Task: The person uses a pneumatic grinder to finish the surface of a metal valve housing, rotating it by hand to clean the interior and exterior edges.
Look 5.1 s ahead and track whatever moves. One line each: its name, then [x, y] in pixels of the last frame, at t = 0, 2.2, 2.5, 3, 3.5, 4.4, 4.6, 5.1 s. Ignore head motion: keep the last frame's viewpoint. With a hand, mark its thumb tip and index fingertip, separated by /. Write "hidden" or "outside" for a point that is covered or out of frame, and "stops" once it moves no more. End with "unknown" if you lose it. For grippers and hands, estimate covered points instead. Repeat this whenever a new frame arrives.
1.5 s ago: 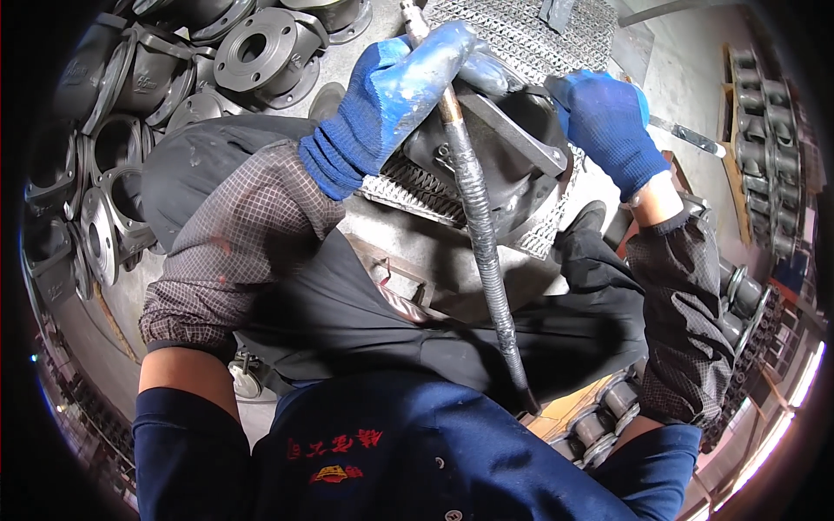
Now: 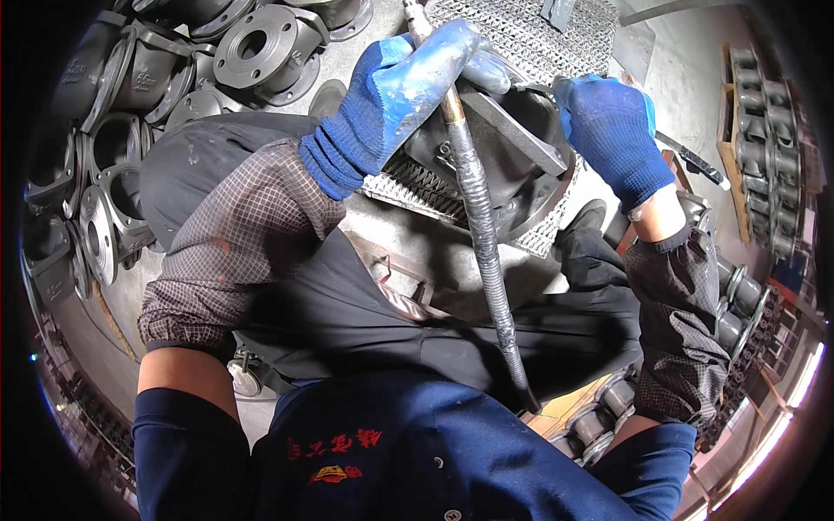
gray metal valve housing: [500, 150] [505, 130] [473, 124] [491, 90] [511, 101] [488, 137] [488, 141] [464, 122]
pneumatic grinder with ribbed hose: [455, 117] [428, 91] [592, 185] [606, 188] [613, 159] [560, 202] [559, 205] [507, 217]
flat metal scraper blade: [678, 151] [402, 123] [520, 159] [624, 207] [643, 149] [582, 203] [580, 207] [543, 180]
left hand: [457, 54]/[504, 60] [446, 20]/[483, 48] [444, 30]/[450, 24] [420, 20]/[442, 33] [445, 17]/[466, 35] [416, 64]/[442, 66] [423, 67]/[449, 71] [436, 103]/[463, 52]
right hand: [571, 102]/[568, 95] [413, 144]/[464, 91] [578, 169]/[563, 133] [608, 182]/[596, 165] [625, 129]/[615, 125] [561, 195]/[568, 180] [561, 195]/[566, 183] [526, 177]/[521, 163]

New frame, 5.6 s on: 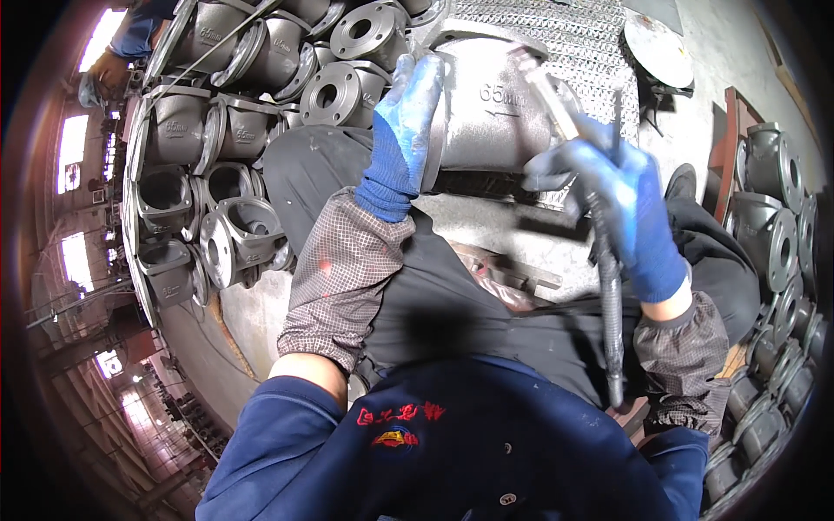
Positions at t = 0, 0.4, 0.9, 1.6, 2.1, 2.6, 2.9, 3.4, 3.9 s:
gray metal valve housing: [485, 111] [505, 113] [512, 112] [507, 109] [510, 101] [516, 112] [519, 115] [510, 114] [505, 112]
pneumatic grinder with ribbed hose: [580, 156] [531, 225] [605, 182] [634, 169] [484, 143] [443, 151] [450, 171] [443, 170] [440, 169]
flat metal scraper blade: [616, 143] [554, 181] [640, 164] [670, 161] [468, 131] [450, 198] [573, 181] [557, 157] [550, 148]
left hand: [438, 93]/[435, 58] [461, 93]/[458, 53] [460, 92]/[467, 58] [444, 117]/[469, 84] [396, 104]/[419, 78] [439, 114]/[445, 80] [447, 131]/[460, 98] [443, 113]/[452, 113] [433, 103]/[446, 99]
right hand: [580, 144]/[552, 134] [521, 212]/[503, 211] [609, 173]/[582, 166] [641, 154]/[628, 138] [477, 156]/[485, 117] [455, 203]/[458, 149] [559, 199]/[543, 195] [564, 186]/[561, 166] [561, 176]/[561, 152]

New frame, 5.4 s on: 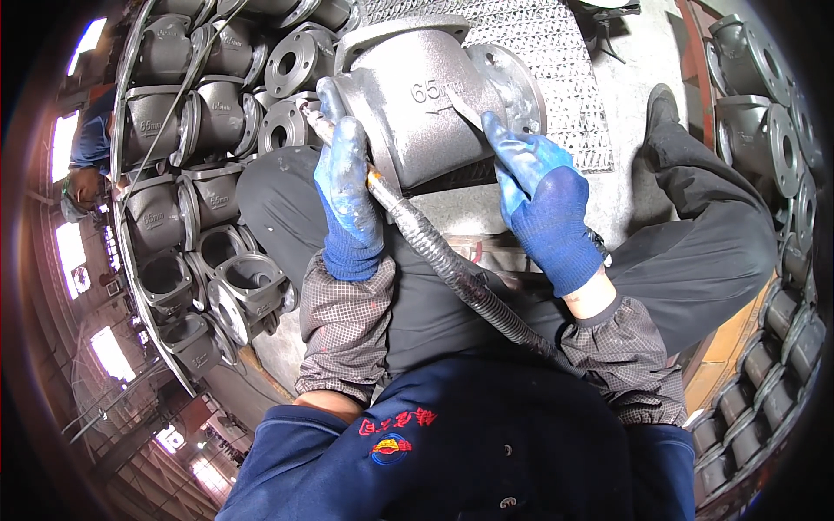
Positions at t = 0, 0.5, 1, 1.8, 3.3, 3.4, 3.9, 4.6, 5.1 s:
pneumatic grinder with ribbed hose: [379, 186] [378, 185] [376, 185] [377, 189] [547, 171] [548, 170] [539, 175] [520, 175] [617, 113]
flat metal scraper blade: [474, 119] [498, 104] [458, 141] [378, 223] [584, 145] [586, 145] [531, 170] [510, 171] [654, 113]
left hand: [356, 136]/[369, 131] [359, 147]/[366, 127] [345, 135]/[369, 127] [341, 137]/[362, 113] [383, 138]/[371, 101] [384, 138]/[371, 102] [379, 135]/[368, 95] [373, 129]/[369, 99] [382, 120]/[370, 76]
right hand: [511, 162]/[492, 124] [522, 143]/[514, 109] [454, 58]/[492, 18] [366, 230]/[390, 148] [549, 185]/[530, 146] [551, 184]/[532, 145] [530, 181]/[526, 131] [520, 177]/[513, 132] [612, 101]/[608, 74]

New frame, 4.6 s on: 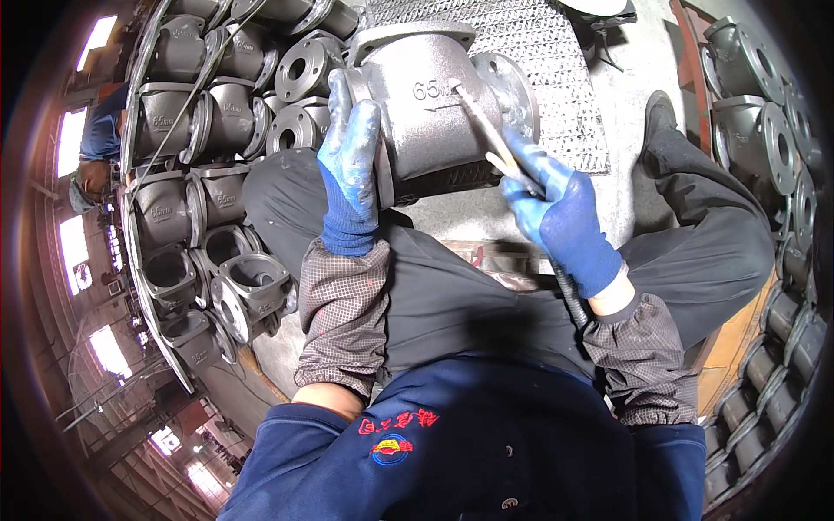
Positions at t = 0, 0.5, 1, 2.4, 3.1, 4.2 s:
gray metal valve housing: [427, 104] [437, 104] [446, 76] [423, 65] [424, 66] [438, 113]
pneumatic grinder with ribbed hose: [519, 175] [609, 112] [577, 138] [455, 129] [463, 115] [552, 103]
flat metal scraper blade: [508, 171] [644, 112] [612, 114] [476, 100] [470, 86] [557, 150]
left hand: [379, 130]/[377, 99] [388, 120]/[377, 78] [378, 12]/[396, 12] [359, 41]/[369, 26] [354, 46]/[352, 27] [336, 79]/[363, 75]
right hand: [518, 177]/[511, 133] [603, 101]/[601, 77] [574, 134]/[555, 115] [453, 138]/[442, 121] [466, 121]/[456, 109] [516, 79]/[514, 86]

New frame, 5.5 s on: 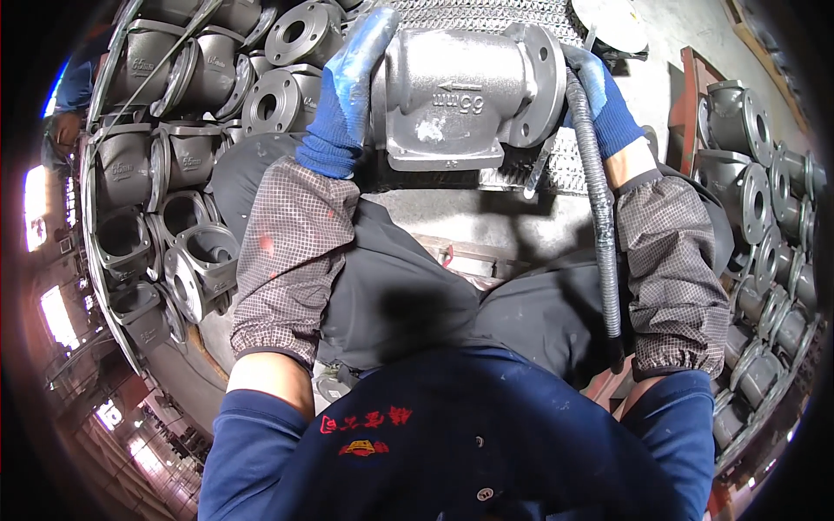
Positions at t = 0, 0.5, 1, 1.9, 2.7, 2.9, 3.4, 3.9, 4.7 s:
gray metal valve housing: [456, 94] [455, 79] [464, 74] [549, 109] [458, 142] [462, 125] [464, 120] [483, 111] [458, 118]
pneumatic grinder with ribbed hose: [576, 98] [560, 87] [583, 88] [628, 118] [554, 89] [553, 78] [564, 116] [592, 109] [553, 122]
flat metal scraper blade: [542, 159] [539, 144] [573, 133] [658, 101] [584, 51] [579, 48] [598, 122] [630, 104] [578, 104]
left hand: [356, 36]/[372, 19] [366, 13]/outside [399, 4]/outside [584, 204]/[619, 155] [383, 88]/[394, 67] [394, 96]/[391, 46] [432, 117]/[439, 63] [403, 89]/[428, 84] [390, 118]/[386, 78]
right hand: [557, 48]/[533, 43] [558, 55]/[539, 56] [585, 59]/[569, 63] [625, 99]/[611, 82] [526, 71]/[523, 51] [537, 54]/[535, 52] [553, 117]/[551, 89] [583, 104]/[581, 89] [550, 105]/[544, 103]

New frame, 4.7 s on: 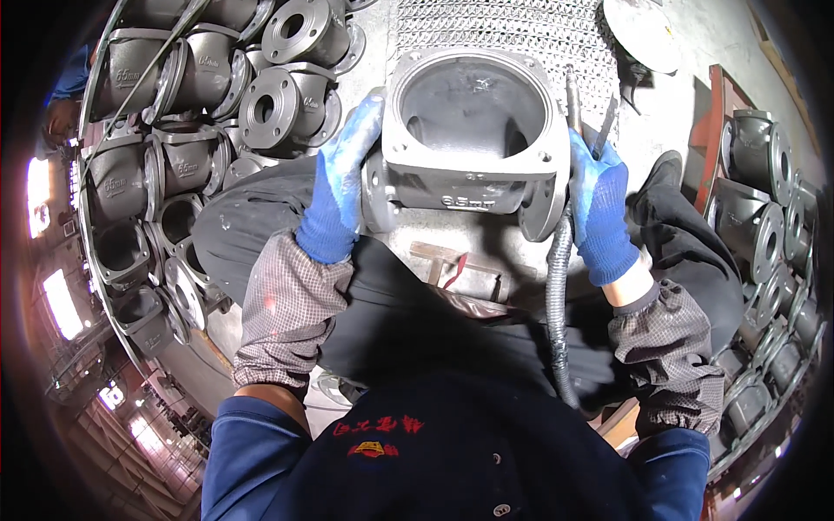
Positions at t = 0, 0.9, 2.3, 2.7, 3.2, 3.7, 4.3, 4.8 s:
gray metal valve housing: [469, 143] [471, 140] [469, 66] [452, 90] [454, 118] [450, 116] [471, 160] [438, 141]
pneumatic grinder with ribbed hose: [573, 150] [561, 195] [568, 140] [576, 126] [583, 128] [560, 169] [594, 180] [550, 145]
flat metal scraper blade: [603, 133] [592, 138] [592, 89] [596, 70] [568, 188] [575, 106] [566, 240] [534, 208]
left hand: [392, 143]/[389, 94] [408, 139]/[433, 99] [402, 61]/[406, 12] [341, 53]/[347, 24] [339, 42]/[374, 31] [334, 89]/[372, 72] [354, 73]/[375, 43] [323, 62]/[349, 51]
right hand: [572, 132]/[565, 127] [569, 136]/[551, 139] [564, 100]/[551, 84] [564, 71]/[546, 74] [575, 70]/[543, 67] [551, 103]/[543, 98] [575, 137]/[560, 119] [544, 78]/[523, 87]

